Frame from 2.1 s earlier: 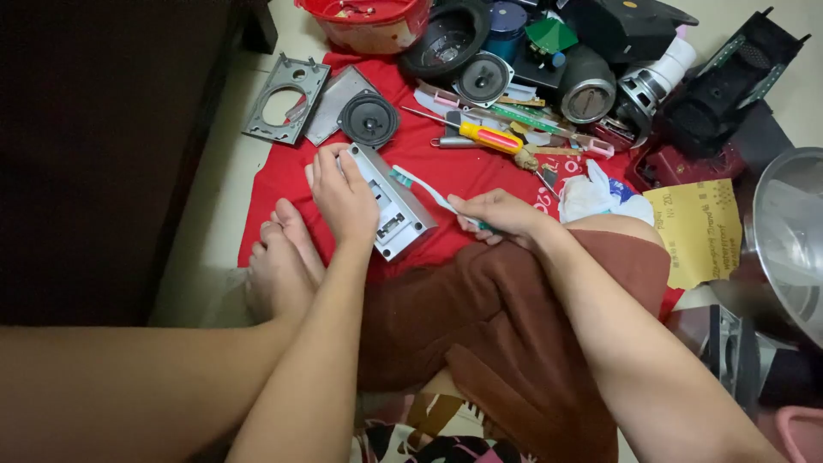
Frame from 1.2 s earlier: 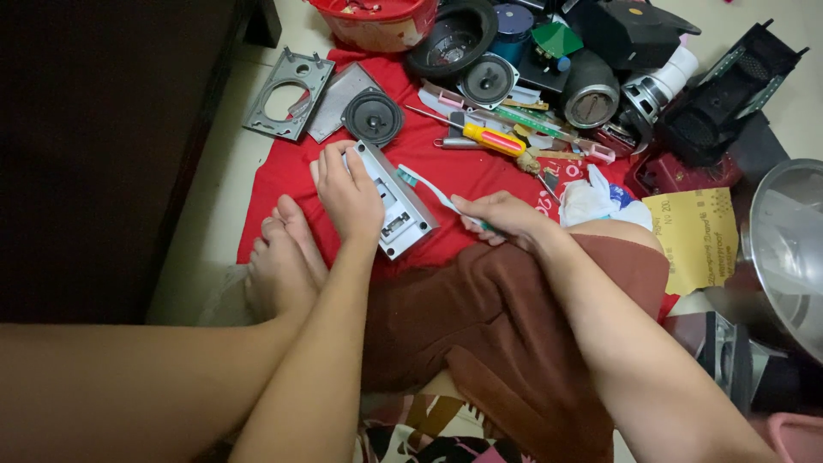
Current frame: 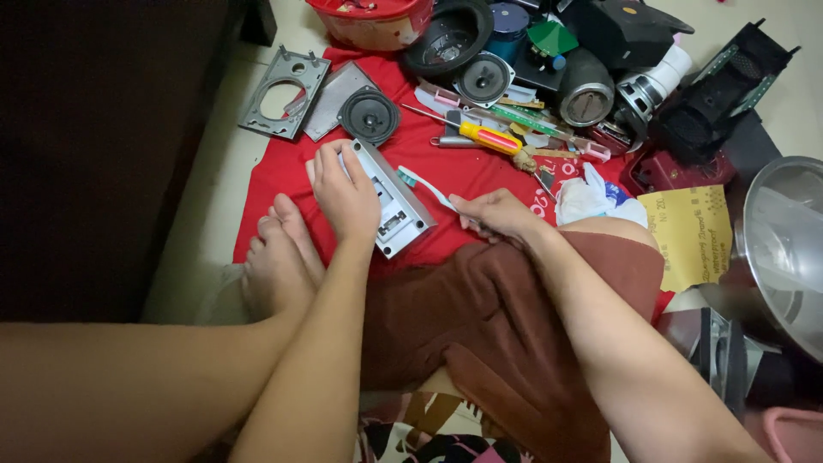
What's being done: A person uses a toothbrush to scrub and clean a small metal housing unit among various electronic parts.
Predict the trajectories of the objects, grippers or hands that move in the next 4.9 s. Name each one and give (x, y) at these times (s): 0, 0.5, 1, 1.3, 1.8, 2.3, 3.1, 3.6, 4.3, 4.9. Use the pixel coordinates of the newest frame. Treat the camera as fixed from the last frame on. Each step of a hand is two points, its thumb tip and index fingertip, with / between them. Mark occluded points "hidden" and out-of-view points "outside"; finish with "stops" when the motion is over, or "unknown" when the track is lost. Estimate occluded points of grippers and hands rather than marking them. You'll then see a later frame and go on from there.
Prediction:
right hand: (454, 200)/(465, 226) (453, 202)/(465, 227) (453, 202)/(464, 228) (451, 205)/(459, 231) (452, 202)/(448, 208) (456, 212)/(452, 204) (455, 208)/(457, 205) stops

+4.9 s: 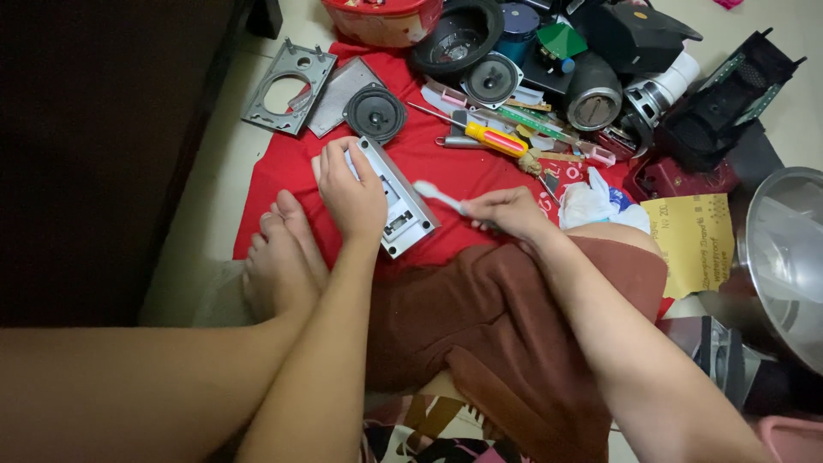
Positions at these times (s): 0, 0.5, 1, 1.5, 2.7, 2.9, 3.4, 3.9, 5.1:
silver speaker housing: (393, 199) (391, 198) (392, 198) (391, 200) (402, 198) (400, 198) (399, 199) (385, 217) (436, 162)
white and teal toothbrush: (460, 207) (458, 203) (466, 200) (466, 199) (461, 196) (455, 199) (451, 198) (446, 211) (528, 159)
left hand: (350, 143)/(359, 141) (347, 143)/(357, 141) (349, 143)/(357, 142) (349, 143)/(359, 142) (356, 141)/(366, 141) (355, 142)/(364, 140) (352, 143)/(360, 143) (338, 143)/(335, 163) (388, 111)/(382, 144)
right hand: (466, 207)/(468, 206) (462, 204)/(466, 200) (469, 198)/(473, 201) (467, 198)/(471, 201) (471, 200)/(469, 197) (464, 203)/(462, 196) (460, 204)/(460, 197) (457, 218)/(453, 208) (534, 168)/(531, 158)

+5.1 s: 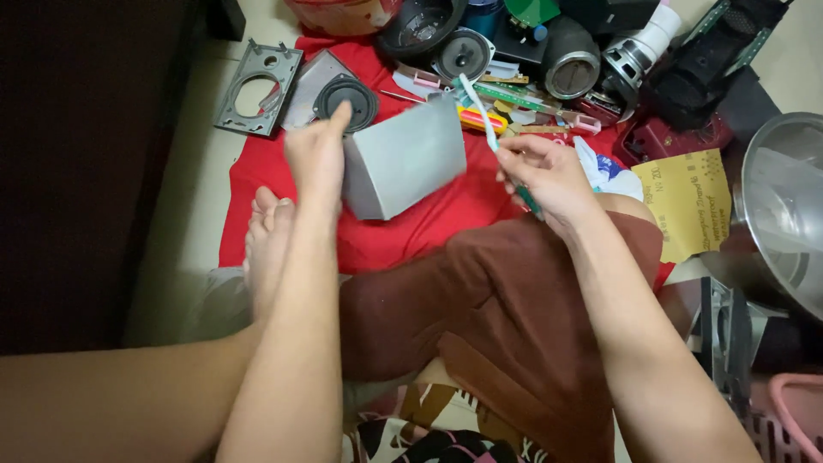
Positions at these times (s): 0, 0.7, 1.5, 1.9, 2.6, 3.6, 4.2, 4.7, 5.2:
white and teal toothbrush: (494, 144) (470, 178) (479, 149) (453, 167) (450, 167) (447, 163) (439, 162) (430, 169) (436, 141)
left hand: (345, 111)/(343, 146) (357, 147)/(366, 171) (353, 163)/(369, 194) (350, 165)/(369, 190) (348, 171)/(362, 178) (347, 167)/(363, 176) (346, 166)/(362, 172) (343, 162)/(359, 176) (348, 166)/(364, 182)
right hand: (500, 153)/(497, 143) (474, 176)/(492, 188) (483, 151)/(491, 173) (456, 169)/(469, 190) (453, 170)/(462, 188) (452, 170)/(458, 183) (441, 170)/(449, 180) (432, 175)/(441, 184) (429, 137)/(445, 159)

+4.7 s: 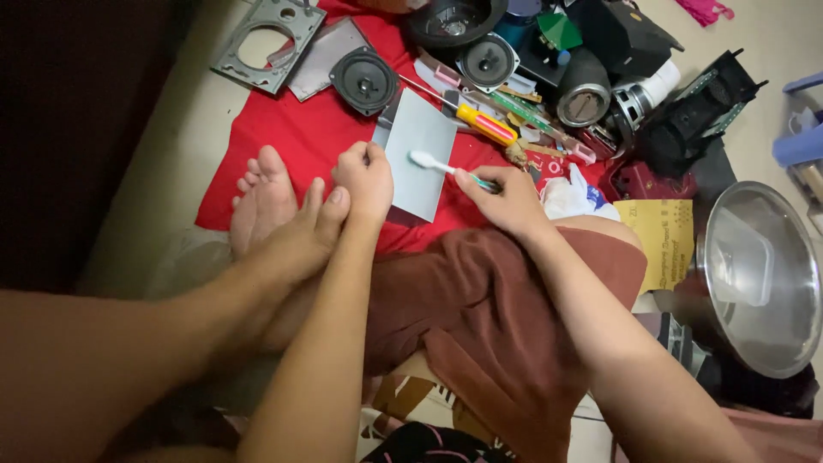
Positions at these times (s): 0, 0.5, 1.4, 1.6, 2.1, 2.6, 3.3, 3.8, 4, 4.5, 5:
silver speaker housing: (415, 154) (419, 160) (422, 164) (431, 167) (436, 133) (436, 150) (435, 151) (428, 150) (421, 140) (409, 201) (400, 192)
white and teal toothbrush: (457, 172) (470, 146) (465, 220) (486, 198) (502, 192) (488, 198) (486, 201) (519, 196) (530, 199) (486, 202) (444, 220)
left hand: (370, 147)/(381, 164) (372, 152)/(384, 171) (372, 143)/(394, 164) (421, 167)/(417, 180) (386, 118)/(401, 122) (394, 126)/(402, 131) (393, 129)/(406, 133) (396, 133)/(403, 131) (384, 116)/(391, 126) (377, 164)/(375, 185) (359, 175)/(357, 196)
right hand: (459, 178)/(462, 188) (464, 141)/(473, 165) (448, 240)/(480, 229) (477, 199)/(494, 223) (503, 207)/(502, 227) (489, 209)/(492, 224) (487, 212)/(494, 229) (517, 205)/(523, 228) (528, 212)/(528, 231) (491, 220)/(483, 192) (471, 242)/(449, 221)

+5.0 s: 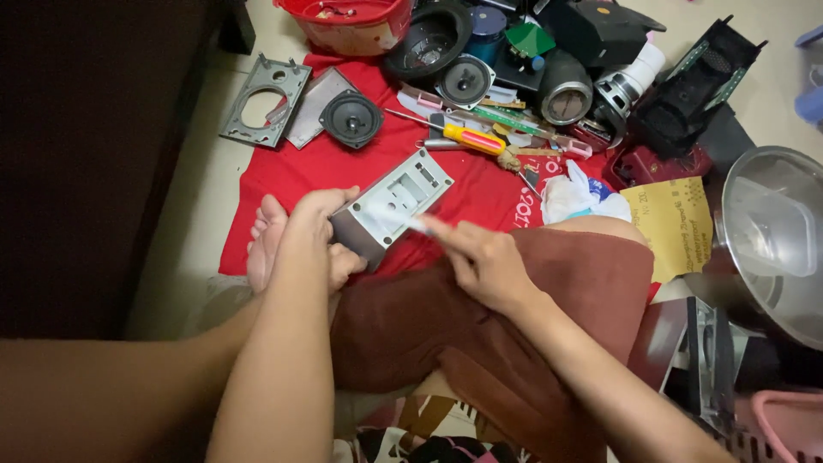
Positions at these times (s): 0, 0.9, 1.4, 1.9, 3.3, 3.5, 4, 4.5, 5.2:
white and teal toothbrush: (419, 226) (427, 213) (439, 203) (435, 209) (421, 237) (429, 216) (438, 211) (451, 186) (429, 198)
right hand: (448, 243)/(423, 227) (448, 227)/(429, 211) (453, 217)/(436, 196) (451, 225)/(435, 205) (431, 241)/(436, 242) (441, 226)/(446, 233) (444, 221)/(459, 239) (453, 201)/(455, 181) (444, 216)/(433, 196)

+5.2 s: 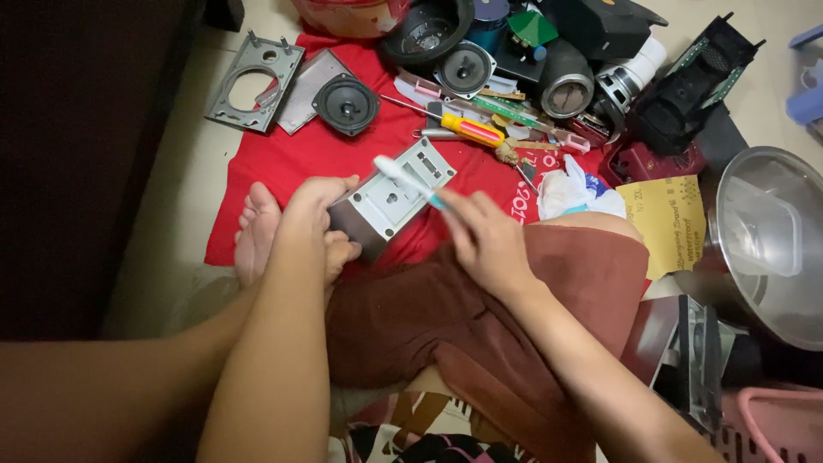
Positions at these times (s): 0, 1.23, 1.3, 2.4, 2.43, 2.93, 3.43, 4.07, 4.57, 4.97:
white and teal toothbrush: (432, 198) (436, 198) (427, 204) (416, 219) (421, 216) (442, 202) (451, 200) (462, 201) (455, 192) (451, 191)
right hand: (446, 217)/(436, 197) (453, 210)/(445, 195) (440, 221)/(432, 206) (441, 231)/(429, 220) (445, 225)/(435, 214) (460, 211)/(455, 203) (461, 209)/(477, 221) (461, 209)/(481, 212) (467, 200)/(480, 194) (469, 203)/(481, 201)

